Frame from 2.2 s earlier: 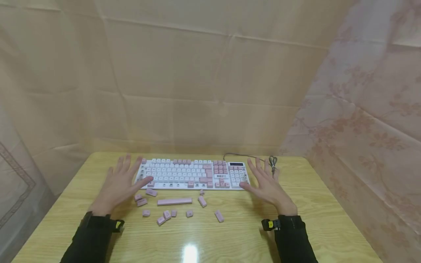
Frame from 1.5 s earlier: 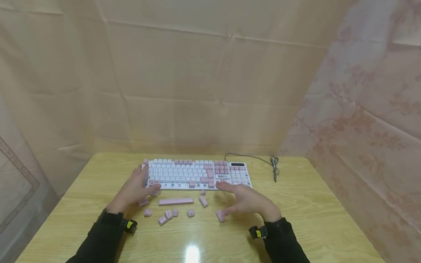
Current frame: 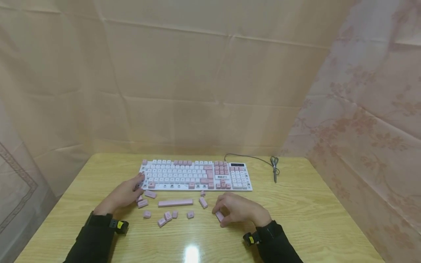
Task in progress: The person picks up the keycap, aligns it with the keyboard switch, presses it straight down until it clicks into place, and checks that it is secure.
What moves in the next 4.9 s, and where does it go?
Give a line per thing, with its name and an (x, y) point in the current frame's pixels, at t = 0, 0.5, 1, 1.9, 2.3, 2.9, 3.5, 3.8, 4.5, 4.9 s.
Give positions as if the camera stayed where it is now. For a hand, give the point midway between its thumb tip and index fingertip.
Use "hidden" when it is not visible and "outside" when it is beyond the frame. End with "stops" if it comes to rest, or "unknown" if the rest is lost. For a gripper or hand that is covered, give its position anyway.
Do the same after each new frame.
long pink keycap: (220, 216) (220, 214) (239, 182) (249, 182) stops
right hand: (217, 220) (217, 216) (237, 182) (249, 182) stops

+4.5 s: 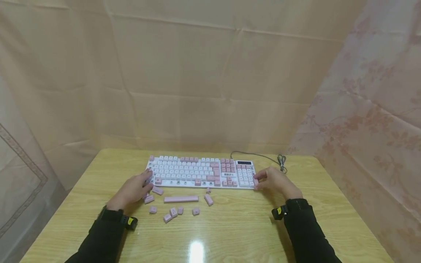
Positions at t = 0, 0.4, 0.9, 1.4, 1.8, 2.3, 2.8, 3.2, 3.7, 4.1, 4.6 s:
right hand: (255, 184) (255, 184) (255, 185) (255, 185) (255, 185) (256, 185) (255, 186) (255, 183) (229, 184) (213, 196) (211, 206)

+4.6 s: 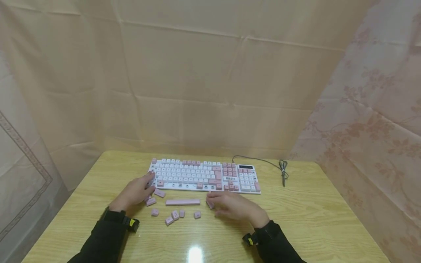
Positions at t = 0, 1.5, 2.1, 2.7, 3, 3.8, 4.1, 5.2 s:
long pink keycap: (210, 203) (218, 207) (221, 205) (231, 198) (237, 191) (256, 176) stops
right hand: (212, 209) (217, 208) (220, 207) (229, 199) (236, 193) (255, 176) stops

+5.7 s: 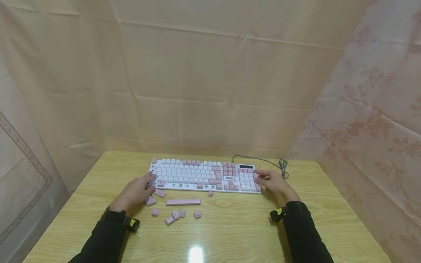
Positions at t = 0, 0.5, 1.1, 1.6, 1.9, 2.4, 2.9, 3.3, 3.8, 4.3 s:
right hand: (255, 176) (255, 176) (255, 176) (255, 178) (255, 178) (256, 178) (256, 176) (249, 170) (223, 177) (215, 186)

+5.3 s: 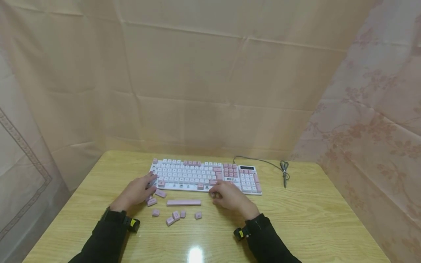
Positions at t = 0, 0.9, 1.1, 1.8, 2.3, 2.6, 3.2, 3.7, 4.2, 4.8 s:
small pink keycap: (213, 195) (215, 198) (215, 198) (215, 198) (216, 199) (217, 198) (218, 197) (220, 191) (227, 184) (241, 177)
right hand: (212, 198) (213, 197) (213, 198) (214, 200) (215, 200) (215, 200) (216, 200) (218, 192) (225, 187) (239, 177)

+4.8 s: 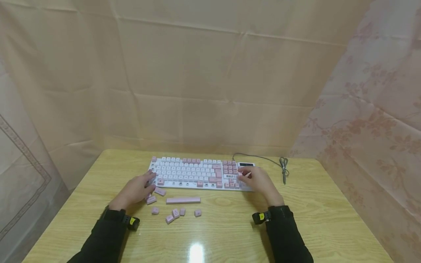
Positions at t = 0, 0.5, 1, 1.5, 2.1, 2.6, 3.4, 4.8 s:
small pink keycap: (240, 174) (255, 169) stops
right hand: (239, 175) (254, 168) stops

